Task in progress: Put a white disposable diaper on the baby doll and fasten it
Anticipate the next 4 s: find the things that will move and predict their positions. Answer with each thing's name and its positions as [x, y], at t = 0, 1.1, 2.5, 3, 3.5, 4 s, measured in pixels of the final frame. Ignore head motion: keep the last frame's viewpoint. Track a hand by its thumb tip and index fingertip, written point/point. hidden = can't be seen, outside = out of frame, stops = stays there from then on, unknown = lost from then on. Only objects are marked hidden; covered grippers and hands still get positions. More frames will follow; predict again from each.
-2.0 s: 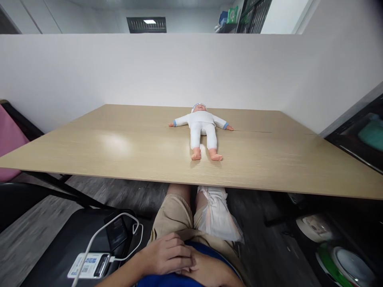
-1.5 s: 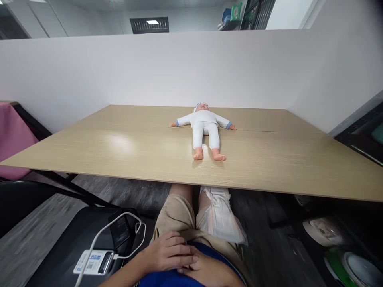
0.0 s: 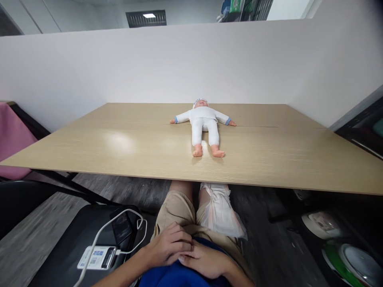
left hand: [186, 256]/[195, 252] [190, 254]/[195, 248] [192, 249]/[195, 245] [192, 249]/[196, 245] [192, 250]/[195, 246] [190, 253]/[200, 247]
right hand: [178, 262]/[166, 255] [181, 258]/[169, 253] [183, 251]/[170, 255] [184, 251]/[172, 254] [182, 254]/[170, 246] [184, 254]/[173, 251]

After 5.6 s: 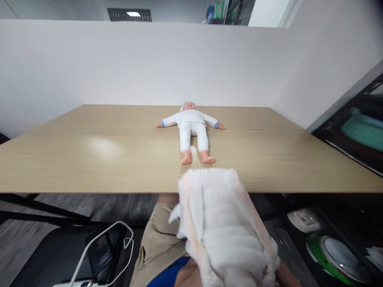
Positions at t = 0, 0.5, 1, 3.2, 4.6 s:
baby doll in white outfit: [192, 123] [192, 123] [192, 123] [185, 111] [186, 111]
white disposable diaper: hidden [200, 200] [197, 189] [188, 133] [190, 140]

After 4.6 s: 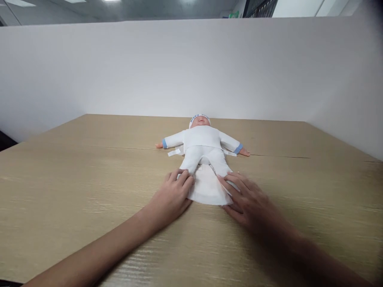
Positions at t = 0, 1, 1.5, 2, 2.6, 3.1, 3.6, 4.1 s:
white disposable diaper: [206, 180] [202, 159] [204, 170] [205, 171] [205, 173] [203, 172] [200, 175] [200, 176]
left hand: [190, 196]/[193, 188] [193, 142]/[192, 147] [193, 139]/[191, 137] [228, 170]/[224, 158] [226, 172]/[223, 138] [179, 160]/[181, 153] unknown
right hand: [224, 203]/[218, 180] [211, 143]/[209, 147] [234, 168]/[239, 169] [236, 174]/[248, 182] [212, 152]/[216, 156] [220, 171]/[212, 154] [185, 159]/[195, 158] [186, 155]/[195, 160]

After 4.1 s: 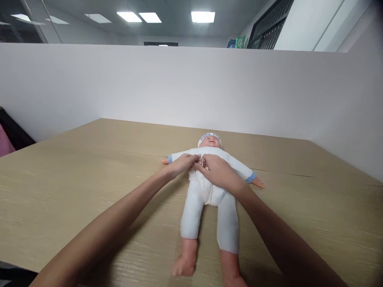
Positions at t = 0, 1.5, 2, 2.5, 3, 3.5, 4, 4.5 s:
left hand: [205, 158]/[196, 167] [212, 200]/[198, 202] [208, 200]/[199, 201] [205, 198]/[194, 185] [207, 197]/[202, 199] [206, 193]/[204, 195] [209, 193]/[206, 196] [208, 190]/[204, 194]
right hand: [195, 164]/[204, 169] [216, 200]/[224, 208] [216, 206]/[219, 208] [219, 200]/[229, 195] [222, 201]/[226, 200] [218, 201]/[221, 203] [218, 200]/[224, 208] [224, 194]/[226, 201]

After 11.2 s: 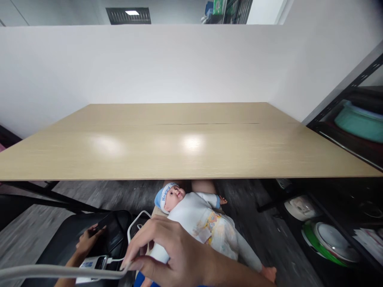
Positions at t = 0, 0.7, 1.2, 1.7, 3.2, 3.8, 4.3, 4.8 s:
baby doll in white outfit: [203, 223] [201, 222] [198, 222] [198, 218] [189, 218] [190, 223] stops
white disposable diaper: [219, 234] [219, 234] [221, 230] [217, 228] hidden [209, 199] stops
white charging cable: [114, 273] [114, 217] stops
right hand: [122, 271]/[125, 260] [172, 242]/[167, 213] [223, 225]/[217, 217] [219, 203]/[217, 204] unknown

